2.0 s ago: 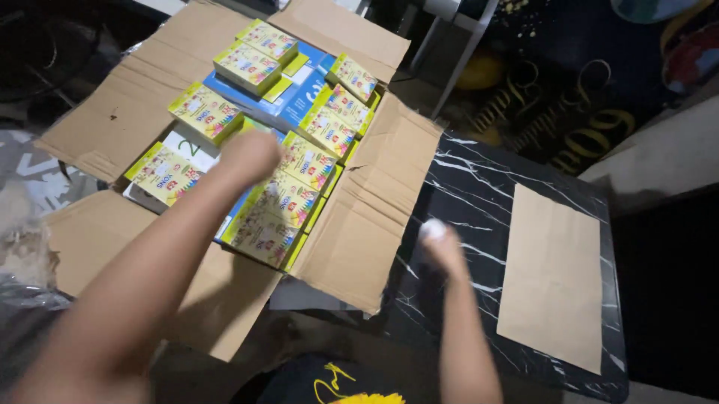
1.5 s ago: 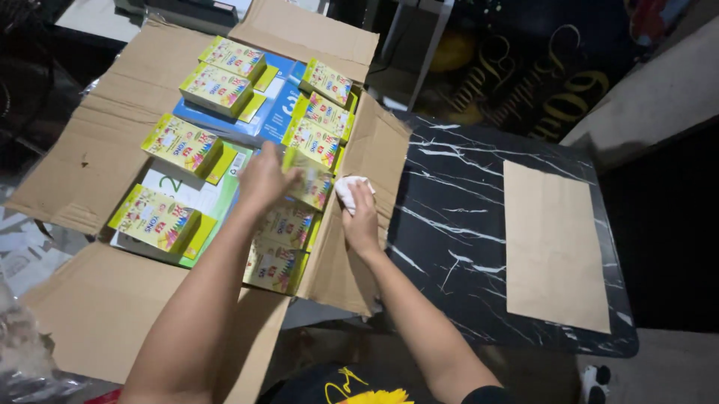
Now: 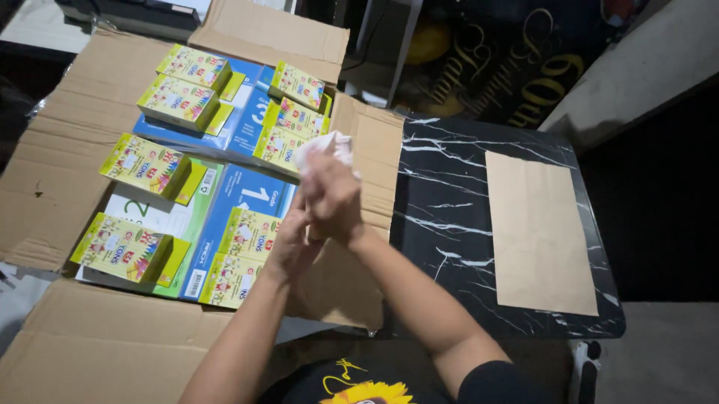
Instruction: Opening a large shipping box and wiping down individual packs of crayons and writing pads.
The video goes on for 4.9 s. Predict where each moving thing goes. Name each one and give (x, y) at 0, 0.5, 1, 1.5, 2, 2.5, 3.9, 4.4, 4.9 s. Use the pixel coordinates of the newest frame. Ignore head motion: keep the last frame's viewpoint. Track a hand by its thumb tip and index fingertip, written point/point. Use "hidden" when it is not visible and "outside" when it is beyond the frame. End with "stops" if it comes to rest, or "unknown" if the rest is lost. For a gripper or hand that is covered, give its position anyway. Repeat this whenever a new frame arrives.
white wiping cloth: (327, 151) (339, 160) (355, 172) (382, 149) (373, 128) (367, 169) (454, 146) (458, 201) (448, 194)
yellow-green crayon pack: (311, 208) (327, 207) (343, 167) (376, 188) (362, 197) (345, 159) (479, 167) (496, 147) (466, 161)
left hand: (313, 210)/(312, 175) (331, 225)/(321, 183) (326, 178)/(329, 163) (359, 185)/(362, 181) (361, 190)/(376, 194) (327, 153)/(342, 156) (436, 165)/(432, 153) (445, 156)/(439, 149) (320, 143)/(303, 123)
right hand: (313, 165)/(314, 153) (329, 188)/(328, 174) (341, 207)/(342, 185) (384, 167)/(372, 151) (372, 159)/(370, 136) (373, 175)/(375, 160) (455, 153)/(453, 147) (470, 172)/(462, 168) (464, 175)/(459, 179)

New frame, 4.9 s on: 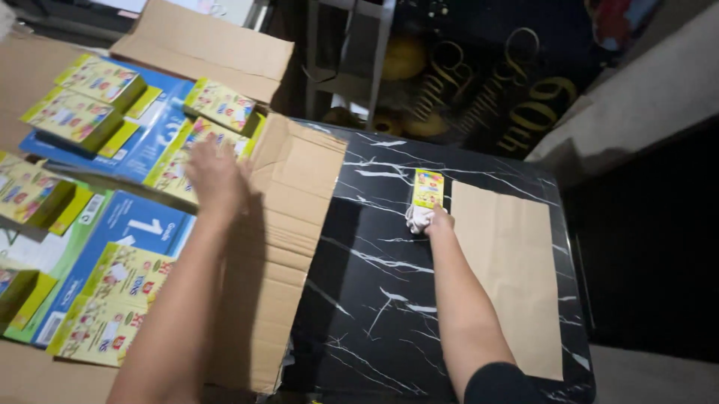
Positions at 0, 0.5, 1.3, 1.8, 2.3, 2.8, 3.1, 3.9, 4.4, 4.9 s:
white wiping cloth: (419, 219) (384, 197) (268, 192) (304, 176) (330, 164) (335, 228) (350, 259) (434, 225) (431, 212) (427, 198)
yellow-green crayon pack: (428, 190) (398, 192) (398, 192) (398, 192) (398, 192) (398, 192) (398, 192) hidden hidden hidden
yellow-green crayon pack: (180, 174) (196, 172) (297, 203) (285, 228) (304, 199) (316, 205) (350, 200) (425, 191) stops
yellow-green crayon pack: (216, 140) (216, 140) (216, 140) (216, 140) (216, 140) (216, 140) (216, 140) (211, 144) (218, 143) (190, 140)
left hand: (247, 166)/(227, 144) (210, 177)/(159, 156) (268, 226)/(266, 203) (296, 237)/(307, 206) (309, 213)/(318, 202) (300, 202)/(317, 203) (325, 210)/(327, 193) (213, 145)/(191, 127) (223, 147)/(190, 123) (193, 134)/(171, 121)
right hand: (436, 201)/(432, 204) (401, 182)/(399, 179) (258, 224)/(259, 201) (289, 194)/(305, 185) (311, 192)/(320, 164) (321, 231)/(327, 214) (358, 228)/(357, 228) (428, 203)/(441, 211) (405, 197)/(438, 189) (417, 198)/(442, 188)

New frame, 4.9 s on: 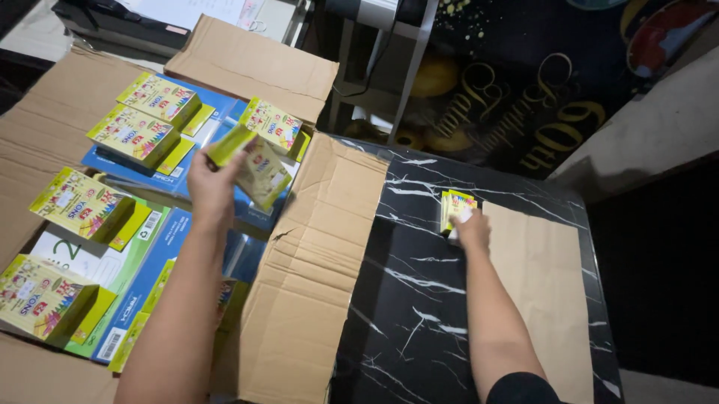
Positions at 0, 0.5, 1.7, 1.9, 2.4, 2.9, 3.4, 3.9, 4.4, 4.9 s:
white wiping cloth: (462, 220) (371, 183) (390, 242) (374, 250) (360, 317) (394, 323) (422, 257) (432, 296) (425, 253) (410, 309)
yellow-green crayon pack: (253, 166) (335, 209) (354, 300) (346, 319) (375, 310) (402, 320) (426, 322) (436, 346) (435, 336) (436, 288)
left hand: (249, 158)/(227, 144) (335, 204)/(345, 202) (333, 210)/(342, 228) (335, 209)/(347, 224) (328, 205)/(356, 221) (378, 215)/(380, 223) (407, 265)/(411, 250) (396, 241)/(398, 247) (390, 233)/(406, 254) (390, 215)/(392, 215)
right hand: (452, 220)/(477, 210) (352, 196)/(353, 180) (377, 256)/(372, 225) (352, 296)/(355, 248) (407, 272)/(358, 259) (402, 285)/(396, 267) (395, 285)/(394, 258) (447, 260)/(421, 242) (424, 262)/(427, 223) (418, 274)/(410, 258)

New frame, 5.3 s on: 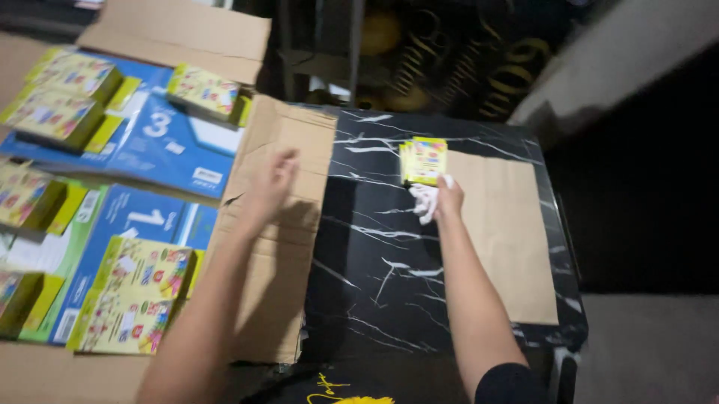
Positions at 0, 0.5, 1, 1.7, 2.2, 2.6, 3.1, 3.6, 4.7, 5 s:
white wiping cloth: (425, 201) (405, 187) (429, 180) (442, 159) (299, 114) (296, 124) (323, 108) (334, 111) (303, 217) (326, 221)
yellow-green crayon pack: (427, 160) (405, 144) (420, 141) (396, 154) stops
yellow-green crayon pack: (145, 267) (145, 267) (145, 267) (166, 195) (288, 123) (307, 122) (312, 157) (310, 157) (281, 159) (307, 171)
left hand: (292, 163)/(292, 151) (173, 188)/(159, 175) (167, 278)/(105, 255) (141, 179)/(118, 188) (290, 151)/(280, 137) (274, 146)/(308, 135) (306, 162)/(326, 143) (303, 169)/(316, 142) (267, 151)/(289, 154) (292, 162)/(309, 168)
right hand: (440, 175)/(437, 173) (417, 160)/(416, 157) (436, 154)/(440, 154) (457, 143)/(466, 145) (292, 139)/(297, 106) (278, 159)/(277, 124) (327, 133)/(328, 109) (336, 135)/(337, 113) (321, 182)/(315, 165) (346, 171)/(316, 161)

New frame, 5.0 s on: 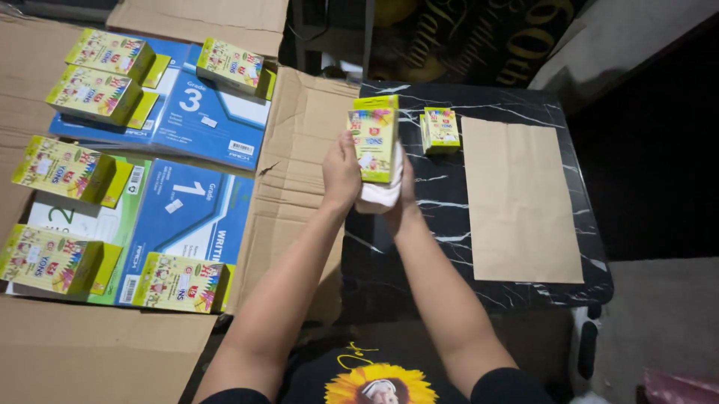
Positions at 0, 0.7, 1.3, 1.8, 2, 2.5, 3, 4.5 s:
white wiping cloth: (381, 193) (401, 182) (464, 168) (359, 96) (250, 59) (260, 59) (245, 75) (450, 206)
yellow-green crayon pack: (374, 139) (394, 125) (466, 129) stops
yellow-green crayon pack: (231, 63) (231, 63) (231, 63) (253, 70) (243, 67) (248, 95) (273, 121) (446, 163)
left hand: (348, 135)/(361, 141) (387, 133)/(374, 119) (282, 75)/(239, 58) (259, 78)/(219, 69) (247, 82)/(227, 77) (262, 119)/(244, 105) (253, 111)/(272, 95) (436, 162)/(422, 150)
right hand: (401, 142)/(370, 134) (409, 141)/(404, 140) (472, 134)/(472, 141) (365, 91)/(369, 71) (240, 80)/(237, 57) (256, 55)/(255, 38) (250, 70)/(258, 80) (462, 182)/(458, 185)

